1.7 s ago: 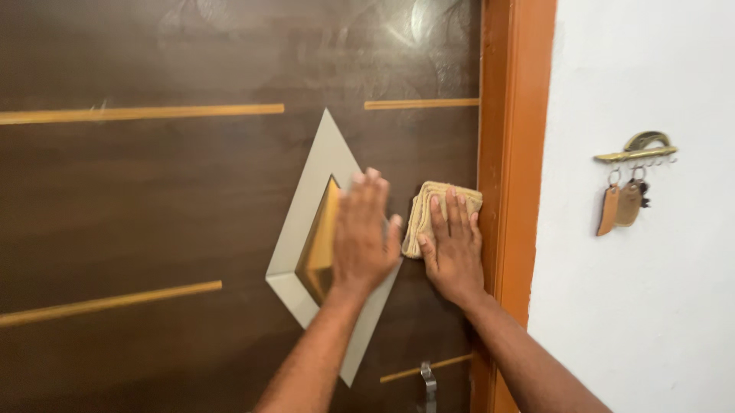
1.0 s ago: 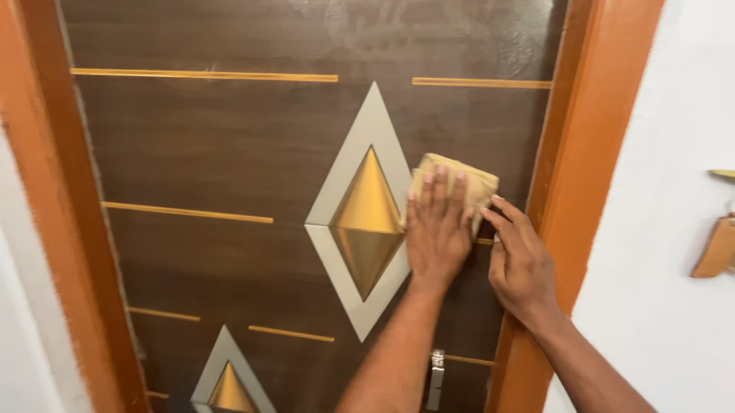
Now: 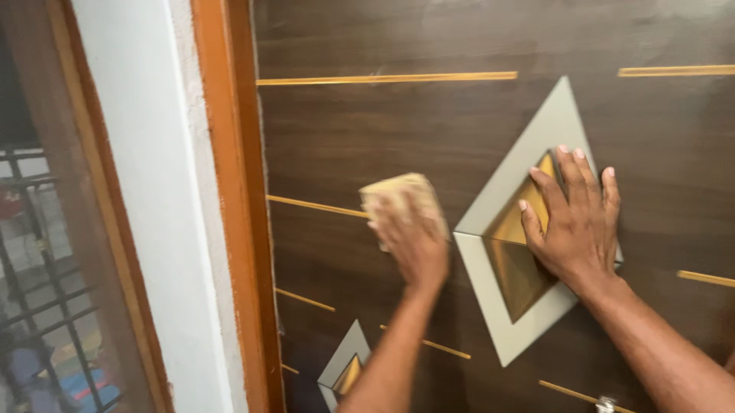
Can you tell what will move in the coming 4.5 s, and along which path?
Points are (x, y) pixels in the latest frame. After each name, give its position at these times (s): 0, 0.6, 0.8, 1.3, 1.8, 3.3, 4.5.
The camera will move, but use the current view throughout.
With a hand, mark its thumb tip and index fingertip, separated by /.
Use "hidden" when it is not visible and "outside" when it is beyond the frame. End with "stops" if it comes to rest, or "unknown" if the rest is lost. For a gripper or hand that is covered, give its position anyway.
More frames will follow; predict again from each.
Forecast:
folded beige cleaning cloth: (403, 209) (361, 139) (354, 144) (386, 230) (463, 280) (514, 212) (429, 225)
left hand: (430, 212)/(404, 186) (391, 146)/(374, 116) (383, 150)/(365, 120) (406, 246)/(403, 215) (432, 242)/(465, 233) (490, 198)/(494, 186) (382, 190)/(383, 160)
right hand: (528, 206)/(535, 173) (526, 197)/(517, 169) (525, 197)/(514, 170) (524, 202)/(515, 174) (498, 252)/(497, 225) (470, 250)/(493, 205) (399, 255)/(398, 220)

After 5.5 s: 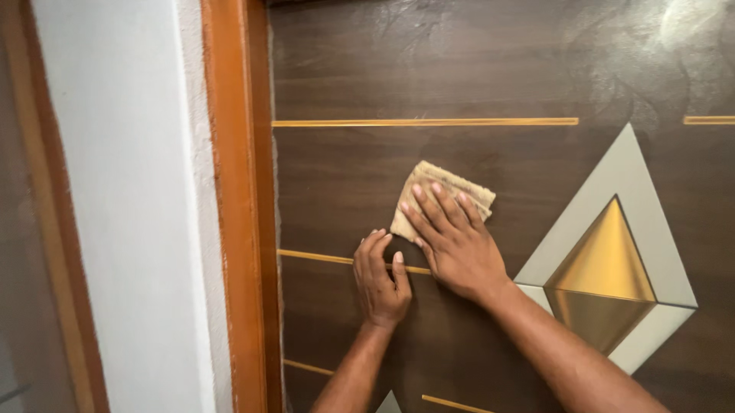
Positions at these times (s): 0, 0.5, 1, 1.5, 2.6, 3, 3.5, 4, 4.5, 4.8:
folded beige cleaning cloth: (441, 206) (438, 222) (436, 234) (421, 151) (301, 200) (307, 252) (418, 156) (449, 197) (397, 261) (465, 194)
left hand: (401, 254)/(392, 236) (533, 406)/(525, 393) outside/(520, 408) (304, 243)/(307, 218) (264, 236)/(265, 203) (267, 235)/(268, 206) (359, 325)/(362, 297) (437, 342)/(443, 314) (385, 274)/(374, 246) (320, 233)/(311, 199)
right hand: (419, 239)/(405, 200) (417, 257)/(402, 220) (415, 271)/(401, 238) (385, 174)/(388, 131) (273, 224)/(272, 189) (285, 277)/(281, 243) (381, 173)/(394, 130) (410, 214)/(426, 172) (379, 298)/(376, 264) (427, 213)/(440, 168)

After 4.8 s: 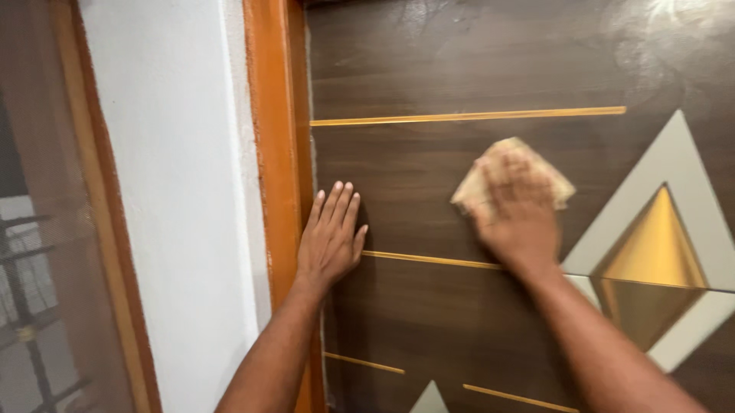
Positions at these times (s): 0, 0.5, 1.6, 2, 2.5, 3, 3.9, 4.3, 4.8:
folded beige cleaning cloth: (512, 186) (485, 112) (344, 173) (386, 148) (530, 127) (375, 139) (645, 125) (459, 118) (443, 111)
left hand: (366, 227)/(356, 195) (318, 195)/(311, 159) (311, 194)/(305, 164) (325, 198)/(320, 165) (342, 171)/(331, 129) (340, 171)/(329, 127) (354, 163)/(344, 117) (354, 166)/(345, 120) (348, 158)/(339, 118)
right hand: (473, 206)/(487, 160) (440, 118)/(474, 74) (320, 197)/(317, 161) (356, 173)/(362, 129) (490, 135)/(519, 90) (344, 159)/(348, 119) (608, 125)/(667, 87) (423, 134)/(444, 91) (410, 132)/(428, 85)

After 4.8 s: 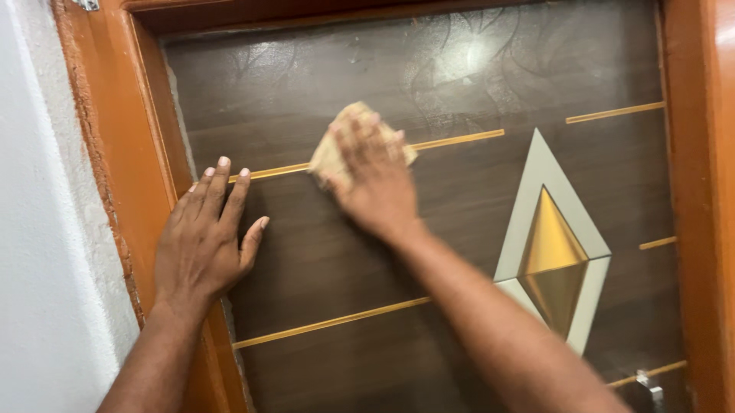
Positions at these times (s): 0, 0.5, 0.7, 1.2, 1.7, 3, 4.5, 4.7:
folded beige cleaning cloth: (361, 149) (562, 121) (535, 148) (331, 240) (358, 238) (340, 259) (504, 237) (508, 295)
left hand: (265, 218)/(243, 171) (276, 222)/(254, 174) (278, 225)/(254, 174) (272, 227)/(247, 179) (270, 227)/(248, 183) (343, 229)/(295, 231) (526, 229)/(499, 199) (530, 288)/(503, 256)
right hand: (328, 176)/(340, 124) (535, 126)/(563, 90) (506, 160)/(528, 120) (298, 278)/(295, 227) (324, 271)/(326, 222) (519, 243)/(509, 216) (582, 208)/(580, 184) (582, 208)/(582, 184)

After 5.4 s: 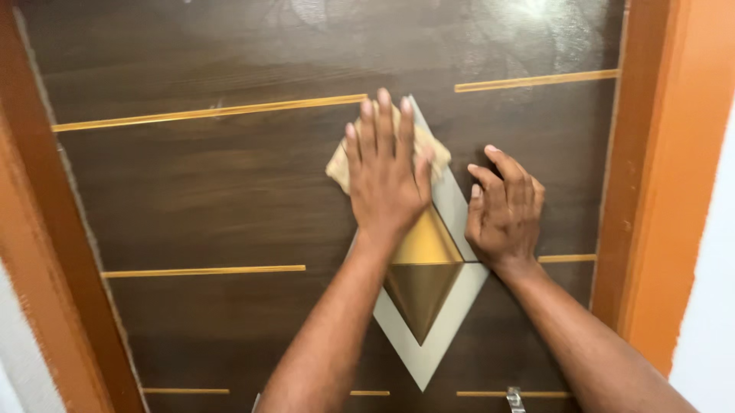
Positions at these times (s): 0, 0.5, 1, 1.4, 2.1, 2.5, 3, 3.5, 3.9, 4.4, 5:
folded beige cleaning cloth: (387, 155) (399, 271) (437, 100) (506, 203) (554, 107) (558, 232) (550, 311) (549, 273) (547, 358) (541, 337) (512, 334)
left hand: (426, 152)/(404, 103) (434, 280)/(431, 234) (487, 91)/(474, 36) (549, 219)/(551, 165) (601, 96)/(584, 43) (598, 236)/(586, 191) (578, 336)/(568, 286) (448, 314)/(465, 277) (451, 317)/(464, 281) stops
right hand: (477, 192)/(473, 169) (477, 207)/(472, 174) (501, 211)/(518, 186) (575, 225)/(575, 204) (661, 244)/(652, 225) (658, 247)/(646, 225) (586, 351)/(570, 327) (510, 281)/(553, 252) (518, 355)/(573, 344) (502, 337)/(546, 312) (469, 344)/(504, 310)

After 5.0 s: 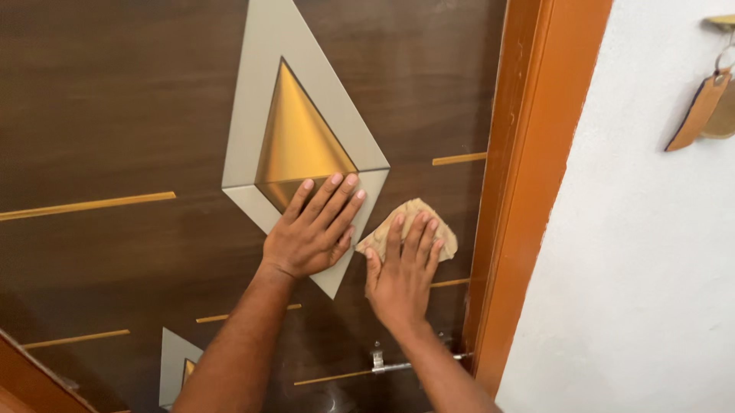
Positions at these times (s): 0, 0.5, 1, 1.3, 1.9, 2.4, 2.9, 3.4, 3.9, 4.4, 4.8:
folded beige cleaning cloth: (409, 236) (376, 279) (415, 172) (421, 238) (429, 174) (434, 230) (432, 277) (381, 262) (354, 282) (353, 175) (308, 291)
left hand: (352, 224)/(361, 188) (343, 225)/(357, 190) (353, 239)/(359, 195) (360, 254)/(362, 203) (362, 258)/(364, 205) (361, 253)/(363, 202) (360, 254)/(362, 202) (348, 240)/(354, 201) (343, 243)/(350, 204) (225, 268)/(232, 236) (226, 270)/(228, 238)
right hand: (369, 251)/(401, 215) (341, 296)/(361, 261) (376, 194)/(401, 151) (386, 248)/(421, 219) (383, 194)/(417, 148) (401, 240)/(437, 207) (406, 280)/(441, 256) (345, 279)/(369, 245) (324, 305)/(339, 267) (312, 201)/(330, 151) (277, 314)/(282, 277)

